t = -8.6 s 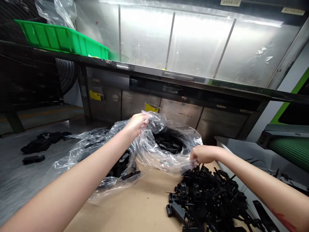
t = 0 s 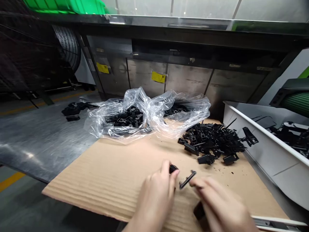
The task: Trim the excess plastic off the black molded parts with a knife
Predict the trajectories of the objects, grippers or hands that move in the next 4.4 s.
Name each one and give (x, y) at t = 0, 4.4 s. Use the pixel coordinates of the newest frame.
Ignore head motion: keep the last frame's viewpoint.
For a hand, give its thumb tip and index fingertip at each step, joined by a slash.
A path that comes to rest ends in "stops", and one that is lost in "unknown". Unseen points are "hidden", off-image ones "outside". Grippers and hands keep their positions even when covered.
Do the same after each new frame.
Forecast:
black molded plastic runner: (188, 180) (234, 168)
white utility knife: (275, 224) (216, 198)
left hand: (171, 172)/(169, 172) (190, 190)/(189, 199)
right hand: (203, 196)/(193, 184) (231, 217)/(216, 198)

